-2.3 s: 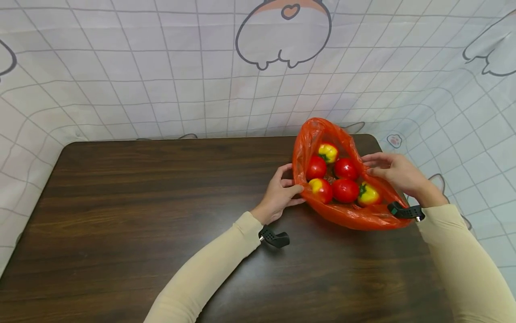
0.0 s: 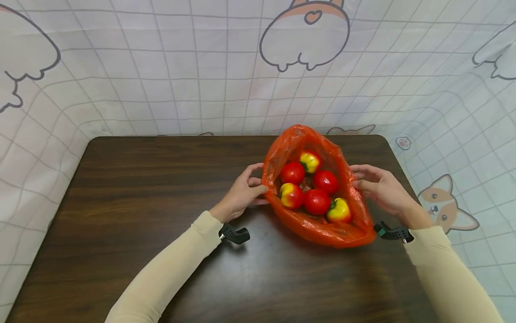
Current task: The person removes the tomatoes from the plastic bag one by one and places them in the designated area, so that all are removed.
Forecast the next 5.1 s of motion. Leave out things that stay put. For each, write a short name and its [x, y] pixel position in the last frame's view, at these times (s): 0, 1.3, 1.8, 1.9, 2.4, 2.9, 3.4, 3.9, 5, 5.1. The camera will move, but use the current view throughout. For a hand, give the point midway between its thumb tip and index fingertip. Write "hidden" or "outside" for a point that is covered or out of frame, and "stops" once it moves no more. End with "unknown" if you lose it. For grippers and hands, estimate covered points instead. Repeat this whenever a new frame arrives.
orange-red plastic bag: [314, 189] [264, 208] [247, 212] [243, 213] [219, 215] [209, 213] [207, 222] stops
yellow and red tomato with green stem: [339, 211] [291, 234] [275, 238] [271, 239] [250, 242] [242, 242] [242, 241] [242, 241] [248, 246] [248, 246]
red tomato: [326, 182] [284, 200] [271, 204] [267, 205] [249, 206] [243, 205] stops
red tomato: [317, 202] [269, 220] [255, 224] [250, 225] [230, 225] [224, 225] [223, 229] stops
left hand: [267, 176] [218, 187] [202, 191] [198, 191] [178, 188] [174, 190] [171, 187] [176, 188] [190, 197] [190, 197]
right hand: [345, 176] [306, 195] [292, 200] [288, 202] [269, 204] [263, 205] [272, 188] [247, 196] [251, 233] [251, 234]

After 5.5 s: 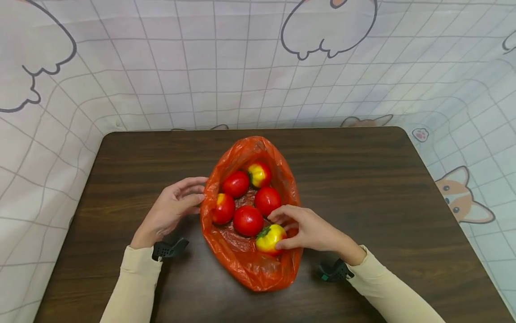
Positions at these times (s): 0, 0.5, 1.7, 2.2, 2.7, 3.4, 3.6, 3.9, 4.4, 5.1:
yellow and red tomato with green stem: [271, 240] [271, 239] [279, 218] [297, 193] [308, 176] stops
right hand: [271, 230] [271, 234] [282, 214] [302, 192] [311, 177] stops

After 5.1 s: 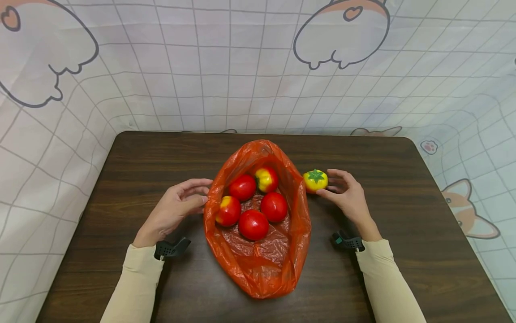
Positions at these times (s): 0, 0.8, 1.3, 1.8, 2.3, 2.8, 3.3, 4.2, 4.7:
right hand: [320, 180] [323, 176] [301, 185] [279, 196] [278, 199] [278, 202] [275, 206] [279, 205] [280, 202]

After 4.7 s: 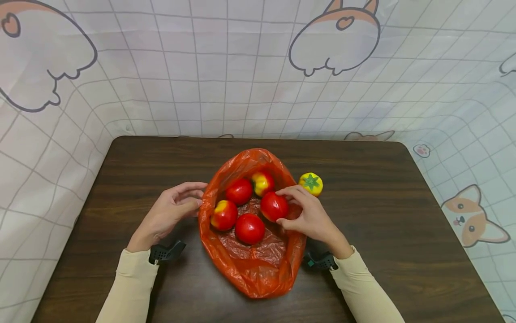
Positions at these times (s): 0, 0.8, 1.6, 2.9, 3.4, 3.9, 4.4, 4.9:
red tomato: [274, 206] [286, 199] [306, 190] [337, 175] [340, 178] [337, 181] [337, 184] [336, 187]
right hand: [276, 206] [288, 199] [307, 190] [338, 175] [340, 178] [337, 181] [335, 184] [333, 186]

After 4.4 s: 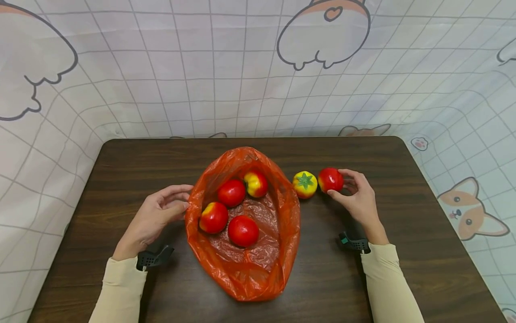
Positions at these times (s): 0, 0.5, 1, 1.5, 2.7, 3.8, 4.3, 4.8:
right hand: [330, 180] [328, 183] [331, 183] [335, 178] [279, 188] [245, 204] [242, 213] [242, 218]

